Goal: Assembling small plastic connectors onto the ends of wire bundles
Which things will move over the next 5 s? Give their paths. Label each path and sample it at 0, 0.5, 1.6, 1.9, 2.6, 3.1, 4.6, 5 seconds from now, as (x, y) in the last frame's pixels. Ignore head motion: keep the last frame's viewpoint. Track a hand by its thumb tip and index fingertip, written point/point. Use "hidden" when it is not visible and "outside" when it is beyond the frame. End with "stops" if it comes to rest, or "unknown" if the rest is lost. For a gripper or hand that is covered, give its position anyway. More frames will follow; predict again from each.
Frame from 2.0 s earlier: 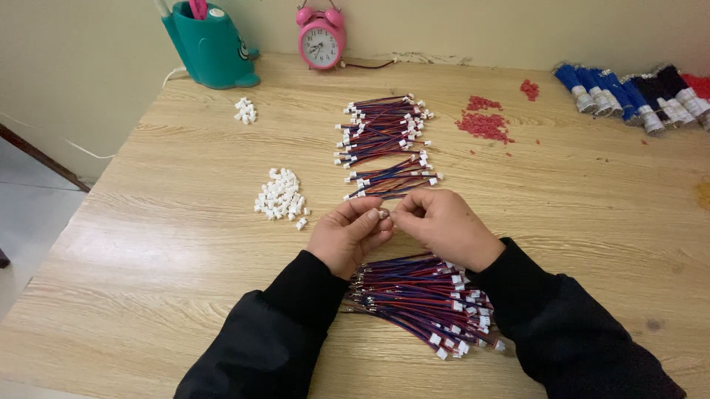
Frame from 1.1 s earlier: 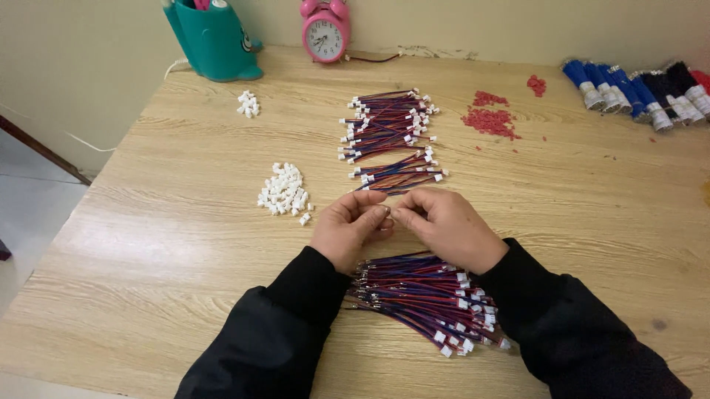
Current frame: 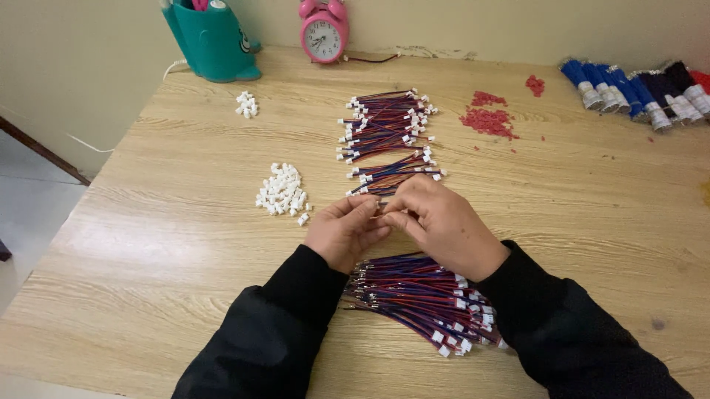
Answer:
red and blue wire pair: (386, 208) (386, 207) (390, 205) (391, 207) (399, 194) stops
small white plastic connector: (376, 205) (374, 207) (378, 208) (380, 209) (365, 193) (356, 196) hidden hidden
red and blue wire pair: hidden hidden hidden hidden (407, 255) (420, 245) (414, 209) (398, 208)
left hand: (374, 204)/(377, 201) (373, 204)/(370, 194) (374, 207)/(373, 195) (377, 208)/(374, 195) (354, 185)/(350, 169) (402, 229)/(408, 213) (375, 213)/(377, 215) (376, 207)/(380, 204)
right hand: (388, 212)/(386, 215) (387, 212)/(387, 214) (396, 207)/(398, 207) (391, 209)/(397, 212) (430, 242)/(435, 239) (439, 245)/(439, 239) (421, 213)/(420, 199) (405, 210)/(403, 213)

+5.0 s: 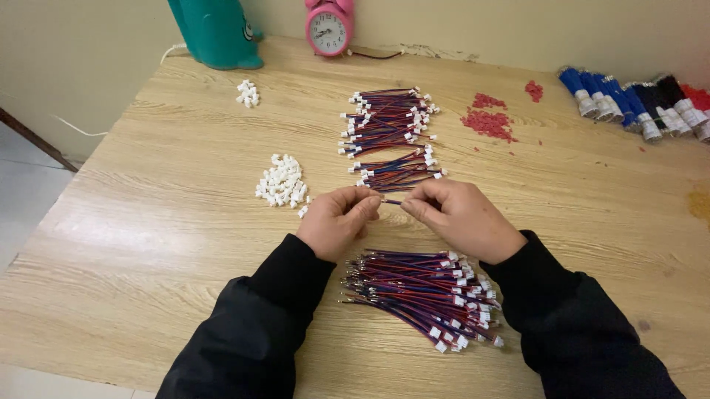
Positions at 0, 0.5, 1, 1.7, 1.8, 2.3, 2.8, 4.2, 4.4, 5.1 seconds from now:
left hand: (377, 201)/(380, 199) (379, 199)/(381, 200) (378, 193)/(380, 198) (372, 194)/(378, 201) (374, 195)/(378, 202) (378, 194)/(381, 194) (376, 194)/(378, 194) (359, 214)/(357, 207) (379, 213)/(373, 203) (373, 213)/(376, 201)
right hand: (407, 205)/(404, 208) (404, 200)/(400, 206) (404, 193)/(400, 199) (396, 201)/(395, 200) (399, 199)/(396, 201) (405, 198)/(400, 195) (400, 196)/(397, 184) (397, 211)/(394, 215) stops

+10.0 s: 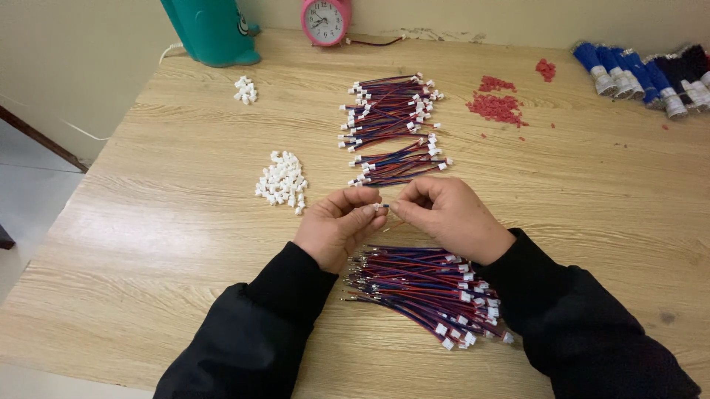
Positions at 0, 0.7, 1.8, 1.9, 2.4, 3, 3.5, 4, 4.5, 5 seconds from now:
left hand: (373, 210)/(375, 195) (375, 210)/(374, 194) (381, 214)/(377, 201) (380, 214)/(377, 202) (381, 210)/(377, 195) (381, 210)/(383, 204) (363, 197)/(368, 191) (367, 200)/(371, 194) (368, 201)/(373, 195) (373, 204)/(378, 199)
right hand: (397, 205)/(396, 208) (396, 207)/(398, 210) (394, 212)/(397, 215) (393, 212)/(396, 215) (396, 207)/(395, 211) (393, 209)/(395, 213) (382, 213)/(374, 216) (391, 203)/(393, 205) (391, 202)/(394, 204) (385, 206)/(391, 205)

